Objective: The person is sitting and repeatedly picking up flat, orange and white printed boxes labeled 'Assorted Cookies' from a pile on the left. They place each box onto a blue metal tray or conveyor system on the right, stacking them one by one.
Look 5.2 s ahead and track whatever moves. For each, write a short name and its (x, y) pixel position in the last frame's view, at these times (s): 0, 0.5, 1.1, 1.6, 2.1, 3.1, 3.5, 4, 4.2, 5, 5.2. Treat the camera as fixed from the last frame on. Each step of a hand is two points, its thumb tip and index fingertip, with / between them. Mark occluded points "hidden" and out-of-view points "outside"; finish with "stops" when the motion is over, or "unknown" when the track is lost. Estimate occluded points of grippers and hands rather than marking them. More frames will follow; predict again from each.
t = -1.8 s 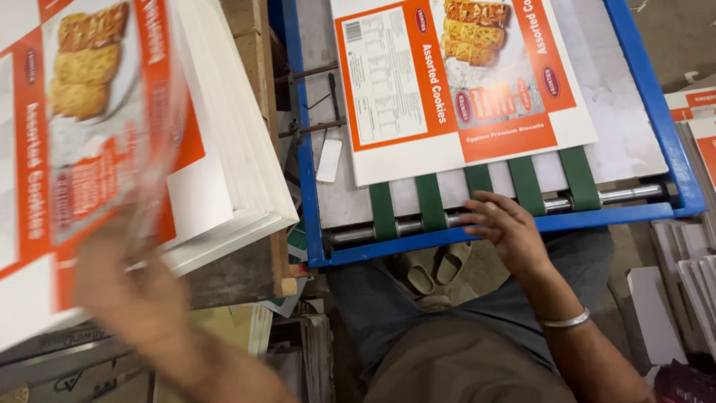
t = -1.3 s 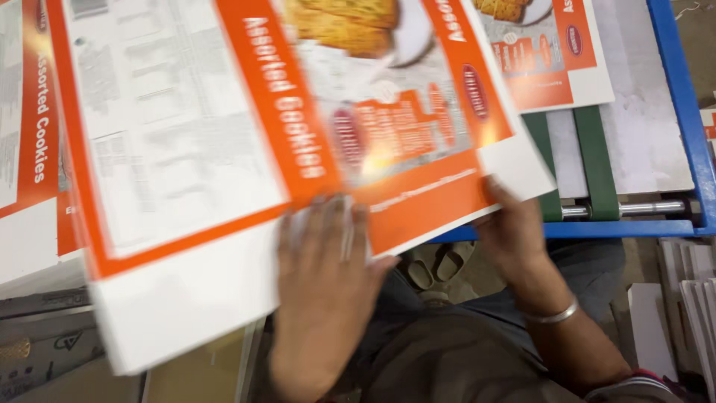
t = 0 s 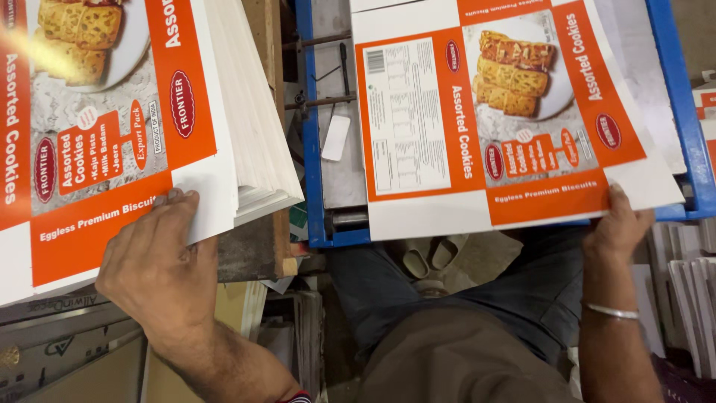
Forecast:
orange and white cookie box sheet: (498, 112) (485, 55) (485, 11) (485, 11) (485, 11) hidden hidden hidden hidden hidden hidden
orange and white cookie box sheet: (67, 129) (55, 127) (105, 139) (368, 119) (498, 128) (474, 43) (474, 43) (474, 43) (474, 43) (474, 43) hidden
orange and white cookie box sheet: hidden hidden hidden (81, 133) (56, 132) (49, 136) (95, 150) (340, 135) (455, 73) (492, 113) (492, 94)
orange and white cookie box sheet: hidden hidden hidden hidden hidden hidden hidden (42, 145) (42, 145) (56, 126) (48, 122)
left hand: (209, 219)/(190, 199) (213, 244)/(178, 200) (268, 233)/(255, 194) (330, 284)/(297, 241) (211, 217)/(203, 201) (191, 252)/(176, 213) (310, 217)/(293, 176) (313, 254)/(275, 214) (233, 205)/(206, 177) (204, 217)/(199, 194) (209, 218)/(199, 193)
right hand: (614, 186)/(630, 170) (572, 145)/(566, 136) (493, 199)/(466, 172) (561, 152)/(570, 131) (633, 216)/(652, 193) (537, 185)/(527, 178) (475, 209)/(450, 176) (557, 146)/(568, 122) (599, 158)/(621, 142) (621, 192)/(641, 172) (609, 169)/(624, 158)

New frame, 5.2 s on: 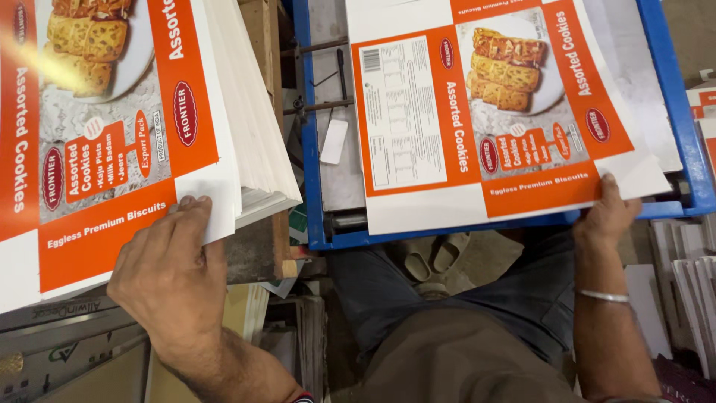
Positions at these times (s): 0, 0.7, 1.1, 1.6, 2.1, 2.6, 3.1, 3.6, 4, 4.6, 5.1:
orange and white cookie box sheet: (487, 106) (500, 45) (500, 45) (500, 45) (500, 45) hidden hidden hidden hidden hidden hidden
orange and white cookie box sheet: (62, 140) (49, 146) (176, 186) (444, 85) (491, 152) (484, 105) (469, 67) (469, 67) (469, 67) (469, 67) hidden
orange and white cookie box sheet: hidden (187, 151) (187, 151) (187, 151) (75, 153) (81, 151) (43, 130) (250, 144) (433, 79) (493, 149) (486, 108)
orange and white cookie box sheet: hidden hidden hidden hidden hidden hidden (162, 186) (162, 186) (162, 186) (66, 162) (66, 156)
left hand: (213, 229)/(203, 205) (113, 227)/(106, 206) (423, 262)/(406, 209) (252, 231)/(227, 201) (229, 224)/(217, 202) (217, 237)/(203, 198) (89, 227)/(81, 213) (434, 263)/(418, 211) (253, 240)/(229, 213) (202, 220)/(195, 200) (224, 212)/(201, 204)
right hand: (607, 177)/(621, 166) (520, 194)/(507, 184) (444, 221)/(425, 192) (597, 161)/(614, 138) (623, 240)/(641, 217) (605, 170)/(618, 157) (528, 186)/(519, 178) (469, 191)/(458, 160) (575, 152)/(591, 129) (623, 237)/(642, 213) (602, 172)/(616, 160)

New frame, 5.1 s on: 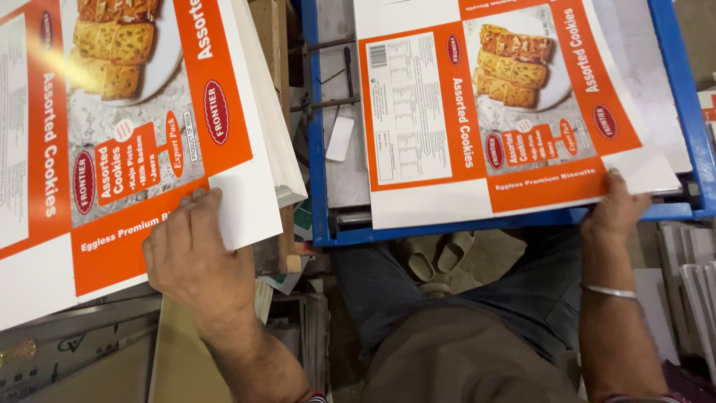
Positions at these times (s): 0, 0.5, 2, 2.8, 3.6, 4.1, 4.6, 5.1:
orange and white cookie box sheet: (492, 106) (484, 65) (484, 65) (484, 65) hidden hidden hidden hidden
orange and white cookie box sheet: (84, 146) (75, 126) (495, 151) (477, 88) (454, 36) stops
orange and white cookie box sheet: hidden (214, 164) (42, 149) (69, 120) (165, 154) (419, 100) (492, 149) (489, 106)
orange and white cookie box sheet: hidden hidden hidden hidden outside outside (62, 141) (60, 143)
left hand: (235, 205)/(213, 196) (166, 227)/(158, 196) (197, 207)/(191, 194) (223, 214)/(210, 197) (342, 210)/(330, 171) (325, 278)/(301, 245) (230, 202)/(213, 176) (226, 206)/(212, 190)
right hand: (609, 171)/(623, 159) (528, 194)/(517, 186) (631, 248)/(648, 221) (577, 174)/(577, 167) (403, 223)/(379, 202) (587, 156)/(595, 135) (624, 229)/(639, 208) (614, 171)/(631, 159)

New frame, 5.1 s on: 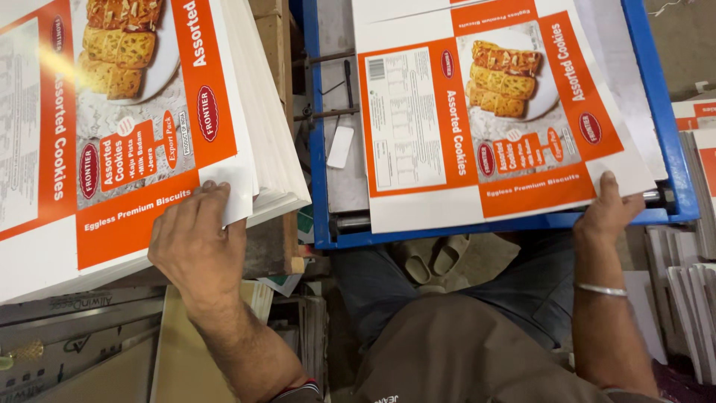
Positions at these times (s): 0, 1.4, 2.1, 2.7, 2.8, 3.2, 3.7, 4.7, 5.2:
orange and white cookie box sheet: (487, 112) (538, 40) (538, 40) hidden hidden hidden hidden hidden hidden
orange and white cookie box sheet: (84, 140) (334, 123) (487, 143) (480, 93) (475, 83) (462, 57) (462, 57) (462, 57) hidden
orange and white cookie box sheet: hidden (95, 147) (102, 129) (97, 129) (92, 131) (62, 140) (221, 148) (497, 149) (482, 97)
orange and white cookie box sheet: hidden hidden hidden hidden hidden (192, 156) (192, 156) (96, 135) (94, 133)
left hand: (235, 204)/(223, 189) (324, 265)/(290, 222) (232, 201)/(221, 188) (233, 212)/(218, 192) (236, 222)/(218, 192) (159, 201)/(145, 178) (425, 261)/(402, 208) (227, 203)/(218, 189) (229, 205)/(219, 198)
right hand: (607, 175)/(623, 163) (544, 159)/(547, 142) (631, 229)/(642, 206) (583, 171)/(584, 168) (567, 178)/(563, 172) (525, 189)/(516, 181) (455, 194)/(442, 168) (625, 236)/(639, 214) (609, 159)/(624, 150)

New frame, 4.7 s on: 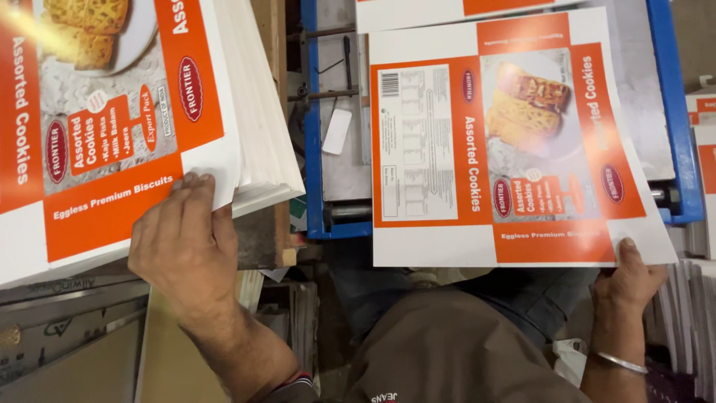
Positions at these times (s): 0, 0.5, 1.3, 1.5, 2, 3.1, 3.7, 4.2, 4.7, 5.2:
orange and white cookie box sheet: (503, 146) (491, 90) (548, 42) (548, 42) (548, 42) hidden hidden hidden hidden hidden
orange and white cookie box sheet: (67, 123) (65, 120) (126, 138) (236, 119) (466, 67) (486, 83) (475, 44) (475, 44) (475, 44) hidden
orange and white cookie box sheet: hidden hidden hidden (33, 139) (33, 139) (66, 120) (102, 121) (338, 110) (499, 106) (497, 111)
orange and white cookie box sheet: hidden hidden hidden hidden hidden hidden hidden (58, 131) (72, 101) (76, 106)
left hand: (217, 199)/(207, 184) (219, 201)/(208, 193) (301, 216)/(288, 179) (432, 256)/(416, 201) (239, 202)/(208, 167) (226, 203)/(208, 179) (261, 206)/(245, 165) (344, 251)/(313, 205) (222, 184)/(212, 156) (218, 191)/(207, 171)
right hand: (625, 239)/(641, 217) (614, 159)/(631, 150) (478, 203)/(451, 177) (455, 200)/(440, 166) (603, 158)/(622, 138) (590, 167)/(597, 159) (494, 191)/(473, 171) (543, 149)/(548, 124) (621, 204)/(640, 187) (616, 204)/(636, 182)

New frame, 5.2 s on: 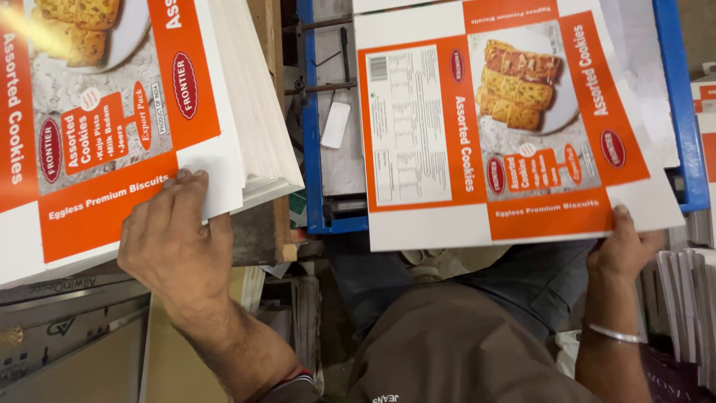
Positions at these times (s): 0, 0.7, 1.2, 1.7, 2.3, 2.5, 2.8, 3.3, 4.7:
orange and white cookie box sheet: (498, 123) (488, 52) (488, 52) (488, 52) hidden hidden hidden hidden hidden
orange and white cookie box sheet: (62, 118) (49, 124) (193, 129) (433, 79) (495, 127) (495, 128) (488, 94) (474, 47) hidden
orange and white cookie box sheet: hidden (212, 169) (212, 169) (212, 169) (55, 113) (63, 106) (55, 111) (38, 110) (502, 111)
orange and white cookie box sheet: hidden hidden hidden hidden hidden hidden hidden (199, 157) (56, 97)
left hand: (212, 200)/(201, 181) (159, 211)/(142, 174) (405, 229)/(389, 184) (265, 211)/(223, 172) (206, 185)/(199, 170) (208, 185)/(196, 171) (210, 185)/(195, 173) (149, 204)/(125, 174) (206, 178)/(194, 160)
right hand: (618, 208)/(638, 186) (565, 176)/(558, 172) (465, 204)/(442, 178) (586, 147)/(598, 124) (626, 223)/(638, 202) (625, 217)/(640, 195) (618, 167)/(632, 151) (539, 177)/(532, 170) (625, 208)/(643, 188)

